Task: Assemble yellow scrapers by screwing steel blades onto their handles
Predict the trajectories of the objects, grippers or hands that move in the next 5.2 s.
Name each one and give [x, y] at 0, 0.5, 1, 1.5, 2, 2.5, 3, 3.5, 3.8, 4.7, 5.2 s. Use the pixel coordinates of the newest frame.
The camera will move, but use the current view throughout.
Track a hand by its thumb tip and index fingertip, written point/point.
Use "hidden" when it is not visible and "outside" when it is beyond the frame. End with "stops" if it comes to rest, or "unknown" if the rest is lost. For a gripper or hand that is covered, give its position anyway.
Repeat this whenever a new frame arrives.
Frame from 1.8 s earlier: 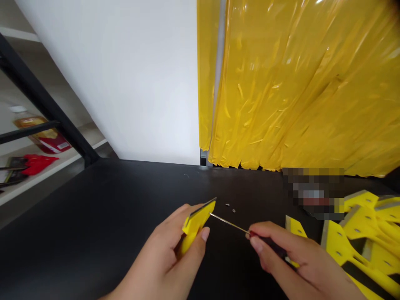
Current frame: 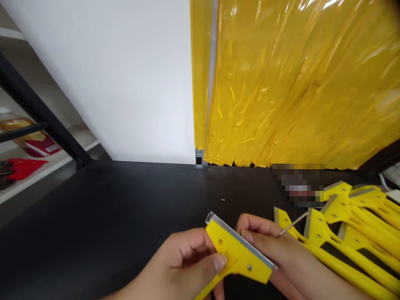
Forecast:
yellow scraper with steel blade: [223, 272] [225, 264] [225, 265] [194, 219] [193, 217] [193, 217] [190, 213] [204, 240] [206, 243] stops
red-handled screwdriver: [289, 227] [290, 233] [286, 231] [252, 202] [257, 201] [255, 203] [258, 203] [253, 219] [250, 222] stops
small steel screw: [223, 200] [223, 200] [223, 200] hidden hidden hidden [228, 203] [210, 213] [209, 218] stops
left hand: [231, 254]/[232, 262] [228, 252]/[226, 243] [229, 256]/[224, 248] [196, 200]/[198, 206] [193, 197]/[198, 204] [193, 196]/[198, 203] [191, 194]/[192, 200] [208, 215]/[213, 223] [210, 219]/[216, 226] [211, 220]/[218, 230] [210, 220]/[218, 230]
right hand: [240, 232]/[247, 247] [240, 237]/[222, 234] [238, 243]/[230, 249] [252, 205]/[246, 201] [258, 201]/[254, 205] [255, 204]/[251, 207] [258, 202]/[256, 205] [260, 223]/[253, 222] [258, 225]/[252, 228] stops

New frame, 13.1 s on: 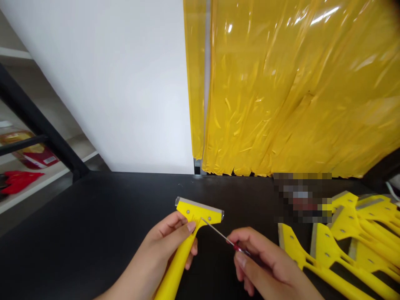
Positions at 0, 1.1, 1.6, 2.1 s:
left hand: [197, 219]/[196, 229] [200, 219]/[203, 225] [205, 226]/[201, 237] [205, 226]/[204, 238]

